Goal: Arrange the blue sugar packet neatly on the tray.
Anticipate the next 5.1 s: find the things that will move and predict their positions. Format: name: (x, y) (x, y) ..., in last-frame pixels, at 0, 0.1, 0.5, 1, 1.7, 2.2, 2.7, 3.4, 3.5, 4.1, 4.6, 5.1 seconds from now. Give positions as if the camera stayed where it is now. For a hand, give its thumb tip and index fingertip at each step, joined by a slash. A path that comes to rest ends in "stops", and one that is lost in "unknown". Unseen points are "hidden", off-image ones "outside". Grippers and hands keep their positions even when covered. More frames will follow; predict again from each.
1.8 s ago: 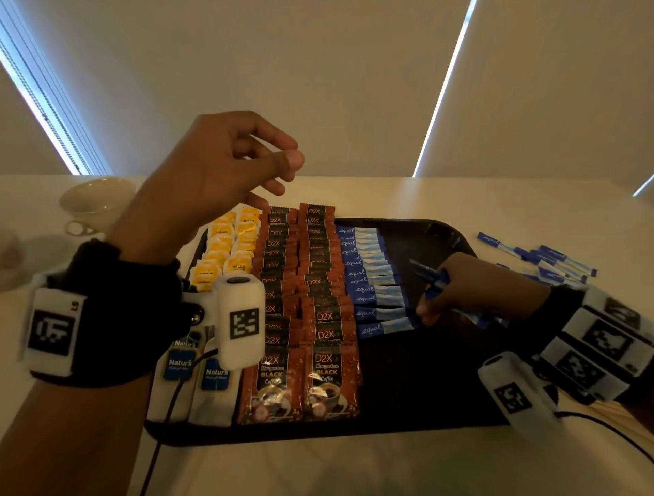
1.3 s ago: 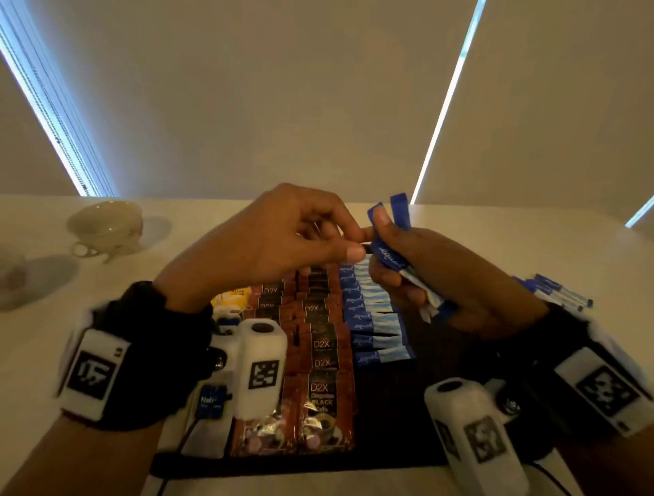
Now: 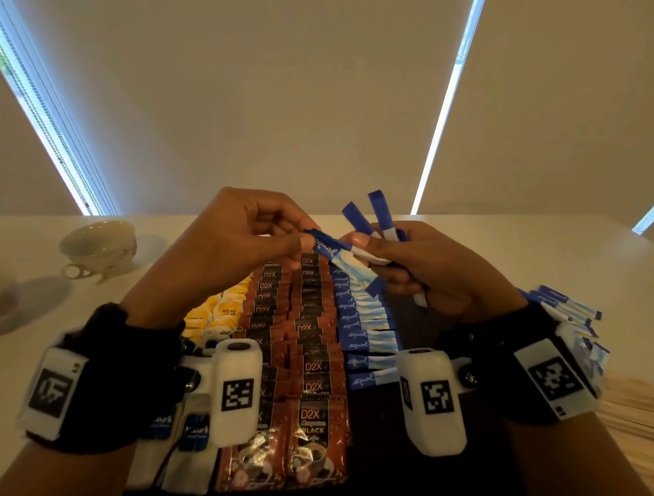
small bunch of blue sugar packets: (386, 233) (398, 226) (400, 226) (379, 228) (363, 220) (405, 219) (430, 229) (448, 366) (442, 364) (430, 358) (395, 334) (384, 323)
pair of blue sugar packets: (344, 258) (345, 254) (340, 245) (347, 241) (348, 241) (335, 228) (347, 241) (380, 406) (376, 402) (366, 405) stops
left hand: (311, 238)/(315, 232) (310, 235)/(318, 226) (312, 245)/(327, 233) (312, 233)/(321, 226) (330, 226)/(338, 236) (307, 214)/(302, 220) (304, 200)/(307, 203) (256, 154)/(255, 152) (256, 153)/(256, 150) (273, 163)/(268, 156) (373, 318)/(378, 299) (379, 297)/(375, 298)
right hand: (353, 232)/(341, 247) (363, 229)/(344, 238) (361, 229)/(361, 234) (353, 215)/(360, 258) (341, 230)/(355, 222) (368, 217)/(367, 249) (381, 237)/(391, 256) (418, 391)/(423, 400) (414, 388)/(418, 395) (403, 367)/(405, 375) (359, 337)/(378, 365) (360, 321)/(362, 286)

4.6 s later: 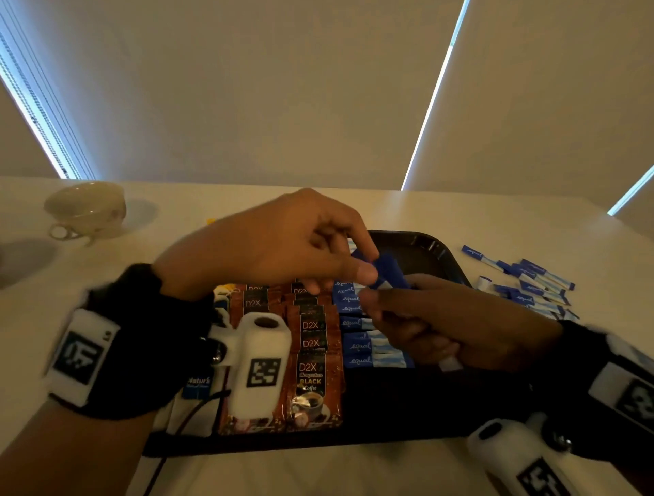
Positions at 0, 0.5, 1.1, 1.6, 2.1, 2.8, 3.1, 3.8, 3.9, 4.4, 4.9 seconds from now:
small bunch of blue sugar packets: (399, 286) (384, 280) (441, 279) (487, 298) (531, 395) (515, 442) hidden hidden hidden hidden hidden
pair of blue sugar packets: hidden hidden (387, 254) (400, 242) (416, 342) (387, 385) (388, 386) (370, 377) (369, 376) (371, 376) (370, 368)
left hand: (380, 268)/(381, 255) (383, 252)/(377, 257) (359, 236)/(368, 227) (373, 232)/(381, 219) (373, 232)/(377, 219) (368, 230)/(370, 208) (369, 236)/(374, 215) (366, 234)/(369, 213) (365, 237)/(370, 216) stops
right hand: (364, 290)/(381, 315) (361, 281)/(363, 249) (391, 267)/(395, 251) (433, 250)/(419, 260) (448, 336)/(445, 343) (412, 376)/(413, 380) (408, 381)/(412, 365) (364, 379)/(354, 335) (357, 375)/(346, 328) (355, 391)/(348, 319) (356, 383)/(347, 313)

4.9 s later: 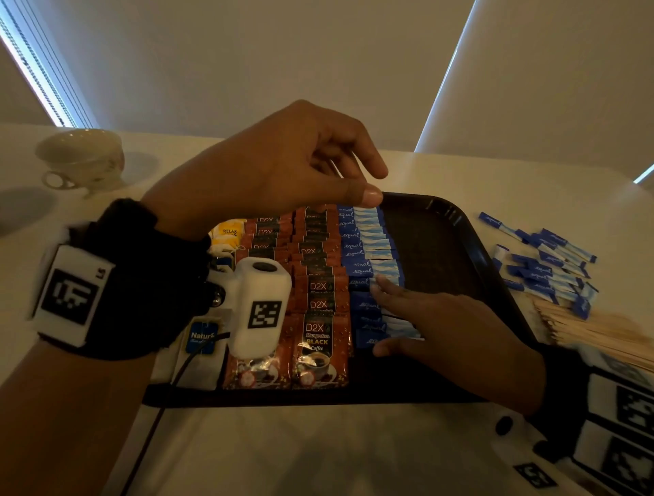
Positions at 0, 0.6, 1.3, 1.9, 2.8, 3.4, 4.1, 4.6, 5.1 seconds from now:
small bunch of blue sugar packets: hidden hidden hidden (430, 279) (402, 278) (415, 383) (394, 371) stops
pair of blue sugar packets: (380, 331) (385, 344) (388, 346) stops
left hand: (390, 192)/(392, 169) (391, 196)/(393, 176) (393, 199)/(393, 176) (422, 244)/(422, 225) (370, 268)/(399, 249) (372, 236)/(372, 204) (349, 220)/(379, 187) (349, 208)/(378, 180) (307, 179)/(322, 160)
right hand: (366, 345)/(358, 276) (380, 366)/(369, 304) (394, 360)/(358, 329) (469, 176)/(353, 220) (439, 289)/(430, 280) (438, 371)/(435, 345) (423, 367)/(419, 332) (522, 276)/(524, 230) unknown

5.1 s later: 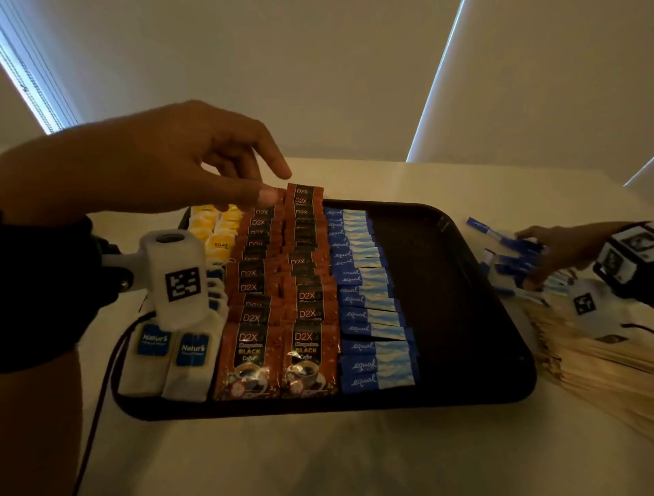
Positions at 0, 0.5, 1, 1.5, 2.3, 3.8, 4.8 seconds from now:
large bunch of blue sugar packets: (539, 264) (536, 255) (535, 192) (381, 123) (410, 114) (339, 169) (400, 132)
pair of blue sugar packets: hidden hidden hidden hidden hidden (308, 143) (292, 133)
left hand: (281, 193)/(301, 174) (186, 144)/(214, 129) (214, 155)/(236, 140) (317, 147)/(316, 161) (374, 146)/(351, 147) (268, 100)/(263, 93) (255, 85)/(263, 93)

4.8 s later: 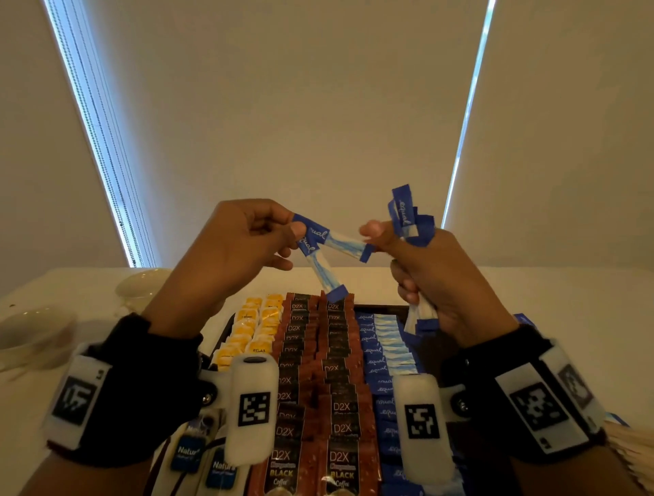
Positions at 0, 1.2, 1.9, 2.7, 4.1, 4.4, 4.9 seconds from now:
large bunch of blue sugar packets: (415, 251) (400, 259) (434, 271) (421, 299) (422, 297) (423, 300) (434, 270)
pair of blue sugar packets: (327, 254) (324, 244) (360, 259) (376, 317) stops
pair of blue sugar packets: hidden hidden hidden hidden (361, 270) (361, 273) (331, 235)
left hand: (300, 222)/(305, 227) (302, 223)/(303, 228) (304, 216)/(304, 218) (190, 150)/(195, 151) (337, 253)/(340, 252) (343, 254)/(342, 255) (302, 219)/(302, 221)
right hand: (370, 222)/(363, 236) (350, 244)/(369, 254) (392, 260)/(396, 266) (396, 318)/(416, 324) (365, 280)/(368, 297) (367, 282)/(351, 305) (377, 241)/(377, 244)

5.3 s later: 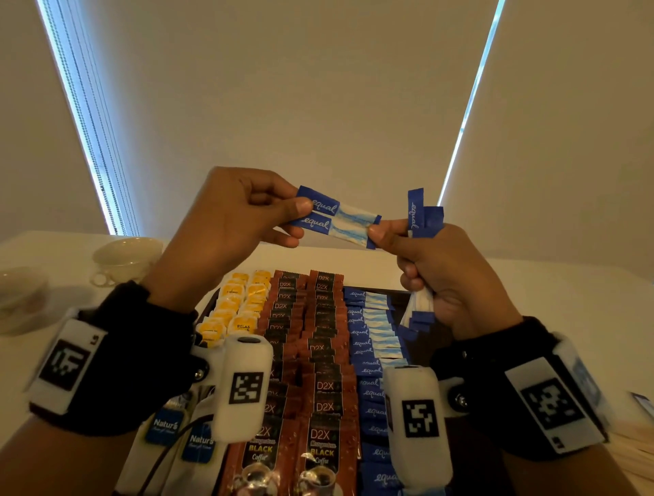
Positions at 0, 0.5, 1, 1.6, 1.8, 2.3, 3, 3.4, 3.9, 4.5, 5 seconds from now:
large bunch of blue sugar packets: (423, 256) (435, 261) (452, 311) (425, 302) (427, 297) (374, 274) (414, 278) (413, 274) (385, 273) (363, 264) (542, 219)
pair of blue sugar packets: (336, 218) (353, 223) (385, 311) (374, 319) (374, 316) stops
blue sugar packet: hidden hidden hidden hidden hidden hidden (353, 236) (344, 216) (347, 281) (356, 306) (320, 253)
left hand: (311, 196)/(308, 200) (312, 197)/(315, 195) (269, 152)/(268, 143) (262, 145)/(262, 136) (266, 148)/(266, 141) (324, 208)/(325, 196) (333, 214)/(341, 225) (324, 206)/(314, 213) (322, 242)/(341, 257) (359, 272)/(358, 279) (321, 226)/(326, 220)
right hand: (370, 227)/(376, 231) (387, 231)/(390, 240) (408, 308)/(419, 314) (395, 321)/(406, 324) (395, 314)/(408, 322) (315, 259)/(316, 280) (353, 240)/(343, 279) (404, 173)/(343, 235) (400, 169)/(323, 233) (374, 184)/(341, 264) (542, 127)/(473, 160)

